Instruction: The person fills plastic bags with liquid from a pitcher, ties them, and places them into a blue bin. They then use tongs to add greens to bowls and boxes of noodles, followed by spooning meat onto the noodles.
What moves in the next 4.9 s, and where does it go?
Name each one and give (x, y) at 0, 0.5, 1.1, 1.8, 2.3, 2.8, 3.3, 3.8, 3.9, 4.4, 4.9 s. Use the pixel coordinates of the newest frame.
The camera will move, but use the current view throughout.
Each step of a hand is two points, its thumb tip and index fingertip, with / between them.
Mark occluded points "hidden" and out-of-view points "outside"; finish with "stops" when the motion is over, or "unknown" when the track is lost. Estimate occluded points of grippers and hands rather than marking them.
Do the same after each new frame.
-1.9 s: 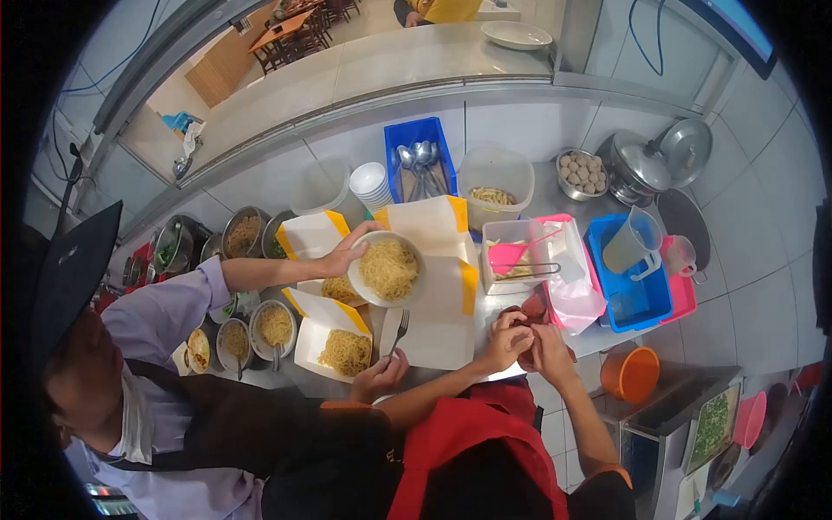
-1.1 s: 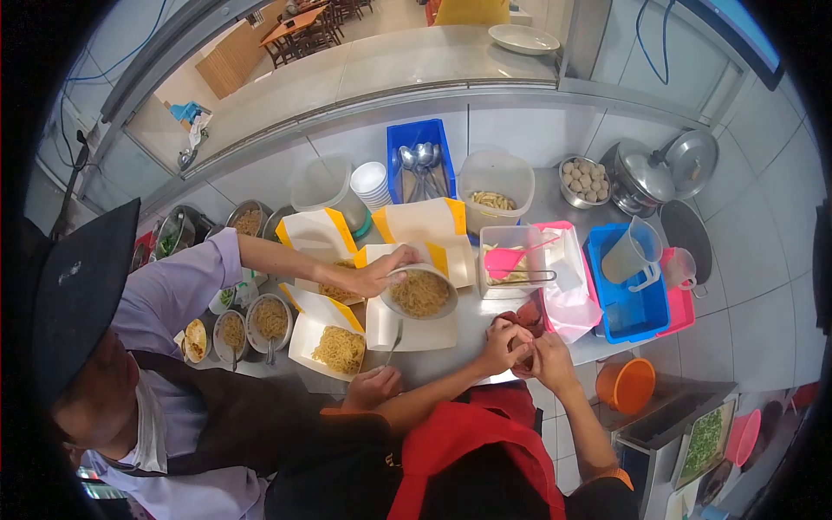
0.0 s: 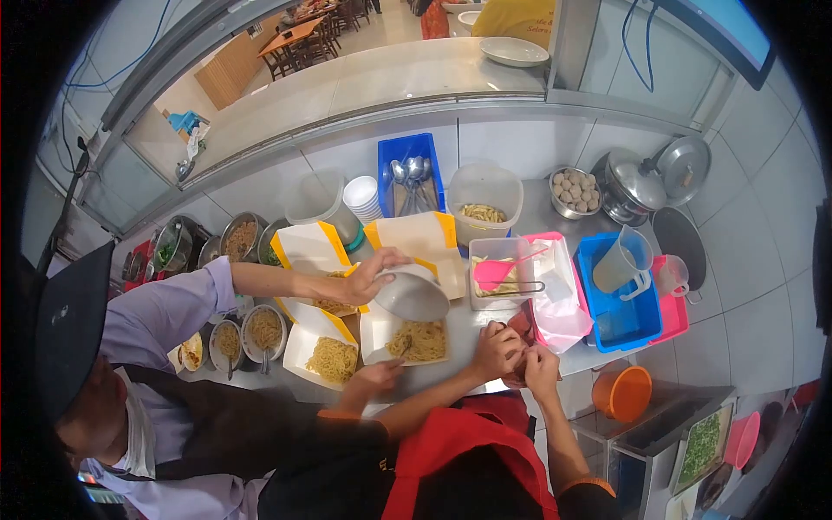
small clear plastic bag: (523, 356) (517, 350) (555, 351) (597, 300) stops
small clear plastic bag: hidden hidden hidden hidden (584, 273) (534, 232) (561, 276) (577, 293) (584, 299) (565, 299) (532, 287)
left hand: (519, 351)/(516, 348) (519, 345)/(514, 342) (554, 356)/(564, 334) (544, 351)/(550, 333) (586, 274)/(582, 243) (527, 207)/(526, 203) (564, 238)/(555, 255) (551, 306)/(543, 301) (540, 295)/(535, 291) (563, 285)/(564, 288) (534, 294)/(527, 288)
right hand: (530, 346)/(528, 355) (522, 338)/(521, 341) (593, 331)/(589, 330) (570, 290)/(564, 278) (588, 263)/(586, 270) (678, 229)/(672, 229) (588, 242)/(581, 234) (601, 275)/(597, 285) (609, 283)/(604, 291) (570, 303)/(576, 303) (552, 291)/(561, 295)

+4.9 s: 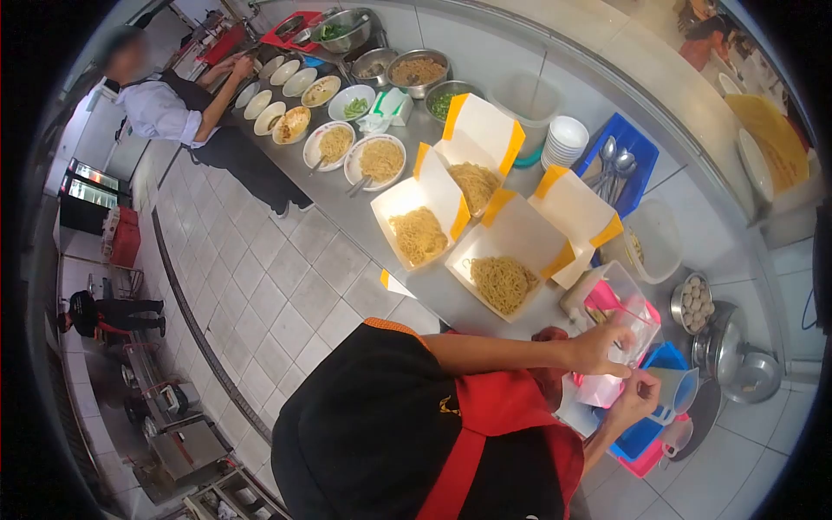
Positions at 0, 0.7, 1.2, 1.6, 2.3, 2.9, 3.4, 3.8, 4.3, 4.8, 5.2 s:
clear plastic pitcher: (671, 390) (671, 390) (671, 390) (671, 390) (670, 390) (674, 397) (702, 405) (705, 411) (699, 421) stops
small clear plastic bag: (629, 348) (610, 353) (639, 376) (642, 394) (667, 380) (670, 364) (690, 366) (693, 370) (690, 375) stops
left hand: (629, 358)/(628, 346) (614, 325)/(610, 338) (634, 371)/(638, 361) (638, 386)/(655, 376) (670, 370)/(674, 375) (684, 349)/(687, 353) (695, 356)/(706, 358) (695, 362)/(707, 363) (692, 371)/(701, 372) (687, 373)/(694, 369) (687, 372)/(694, 369)
right hand: (633, 364)/(635, 373) (615, 357)/(629, 343) (627, 386)/(646, 382) (642, 401)/(650, 408) (679, 419)/(675, 418) (683, 424)/(674, 423) (718, 437)/(711, 432) (723, 433)/(713, 433) (717, 430)/(708, 432) (716, 424)/(709, 428) (720, 422)/(714, 425)

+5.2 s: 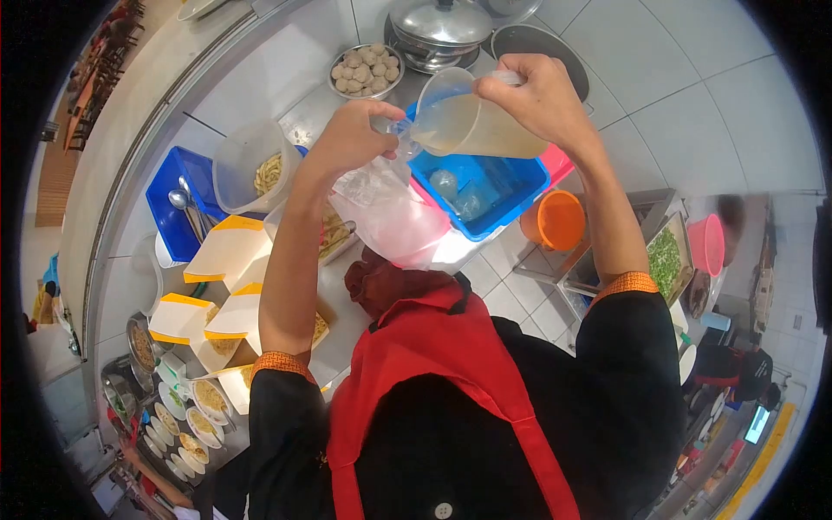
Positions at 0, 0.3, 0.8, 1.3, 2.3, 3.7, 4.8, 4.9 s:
clear plastic pitcher: (473, 118) (475, 117) (477, 114) (469, 120) (439, 122) stops
small clear plastic bag: (400, 139) (402, 140) (401, 142) (391, 135) (391, 152) (393, 157) (272, 36) (246, 26)
left hand: (392, 140)/(400, 116) (390, 138)/(401, 114) (392, 133)/(403, 108) (384, 123)/(392, 96) (376, 145)/(387, 113) (375, 139)/(376, 134) outside outside
right hand: (484, 84)/(498, 87) (485, 84)/(499, 85) (486, 81)/(501, 78) (508, 91)/(509, 106) (403, 113)/(397, 113) (408, 126)/(395, 128) outside outside

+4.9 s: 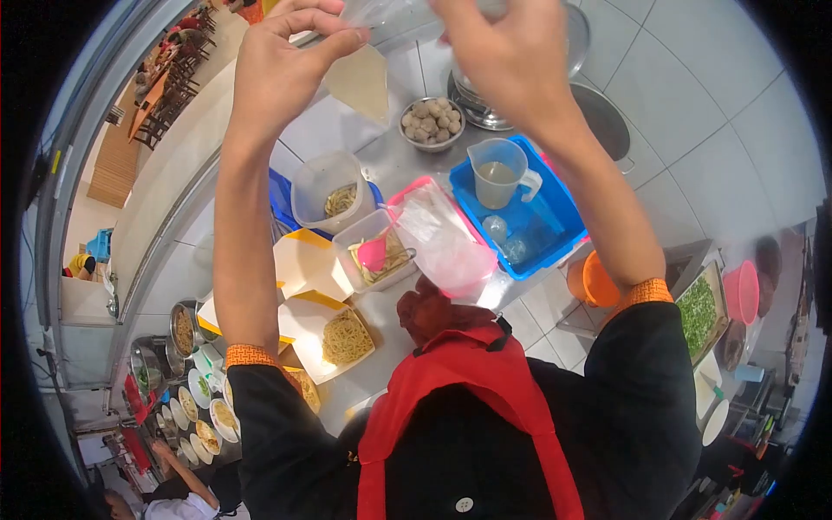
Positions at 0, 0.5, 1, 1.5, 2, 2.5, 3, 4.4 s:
small clear plastic bag: (360, 74) (346, 103) (372, 154) (365, 178) (404, 262) (467, 231) (489, 249) (467, 247)
left hand: (351, 35)/(348, 32) (349, 58)/(340, 48) (370, 116)/(377, 111) (332, 130)/(356, 116) (379, 237)/(375, 223) (462, 241)/(451, 227) (474, 251)/(471, 244) (459, 241)/(459, 236)
right hand: outside (392, 32)/(383, 9) (410, 136)/(390, 104) (403, 134)/(358, 108) (391, 223)/(379, 225) (450, 221)/(457, 222) (485, 240)/(485, 232) (461, 236)/(459, 230)

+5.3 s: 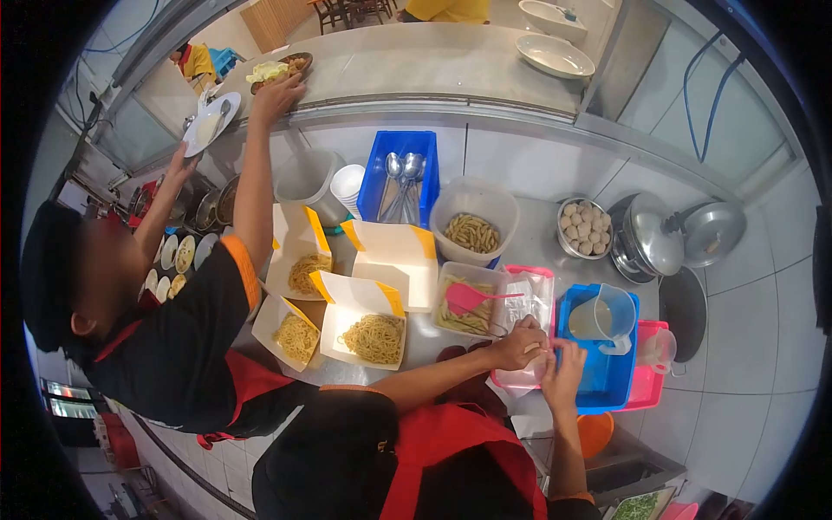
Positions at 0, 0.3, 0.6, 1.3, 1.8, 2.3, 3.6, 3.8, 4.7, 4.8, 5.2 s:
small clear plastic bag: (547, 348) (547, 352) (549, 351) (556, 353) (580, 362) (599, 371) stops
small clear plastic bag: hidden hidden hidden hidden hidden (536, 295) (539, 363) (540, 370) (564, 352) (570, 357) (577, 318)
left hand: (542, 351)/(544, 345) (544, 349)/(545, 345) (540, 354)/(545, 350) (569, 353)/(565, 346) (529, 390)/(537, 370) (524, 362)/(519, 330) (536, 348)/(529, 349) (534, 353)/(531, 361) (562, 337)/(572, 321) (567, 348)/(580, 336) (572, 309)/(581, 305)
right hand: (552, 347)/(555, 343) (551, 353)/(554, 350) (554, 347)/(547, 358) (592, 351)/(582, 366) (590, 344)/(590, 351) (562, 268)/(566, 266) (552, 370)/(555, 375) (559, 370)/(566, 359) (576, 368)/(580, 363) (584, 367)/(581, 359) (628, 329)/(618, 340)

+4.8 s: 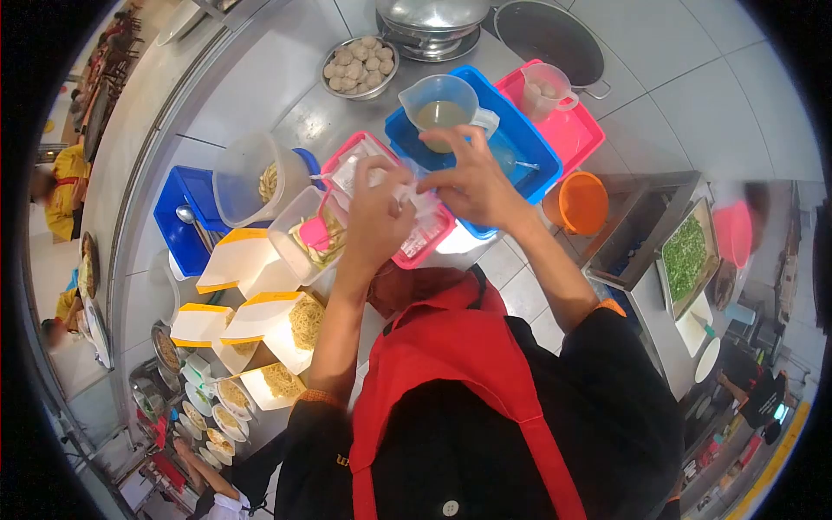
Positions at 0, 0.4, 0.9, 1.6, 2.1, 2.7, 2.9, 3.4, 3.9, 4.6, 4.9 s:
small clear plastic bag: (412, 196) (391, 152) (387, 142) (388, 141) (395, 142) (395, 144) (396, 145) (397, 145) (397, 146) (382, 149) (388, 175)
left hand: (401, 192)/(395, 171) (376, 152)/(381, 139) (376, 144)/(379, 121) (384, 143)/(388, 120) (390, 145)/(394, 123) (387, 142)/(393, 121) (388, 142)/(393, 123) (386, 143)/(389, 121) (386, 143)/(390, 120) (372, 147)/(377, 124) (377, 168)/(386, 144)
right hand: (445, 187)/(428, 187) (473, 103)/(477, 122) (467, 94)/(484, 111) (444, 93)/(469, 92) (440, 93)/(467, 89) (435, 86)/(467, 79) (436, 87)/(456, 73) (433, 86)/(454, 71) (431, 88)/(458, 75) (486, 102)/(485, 117) (422, 135)/(427, 127)

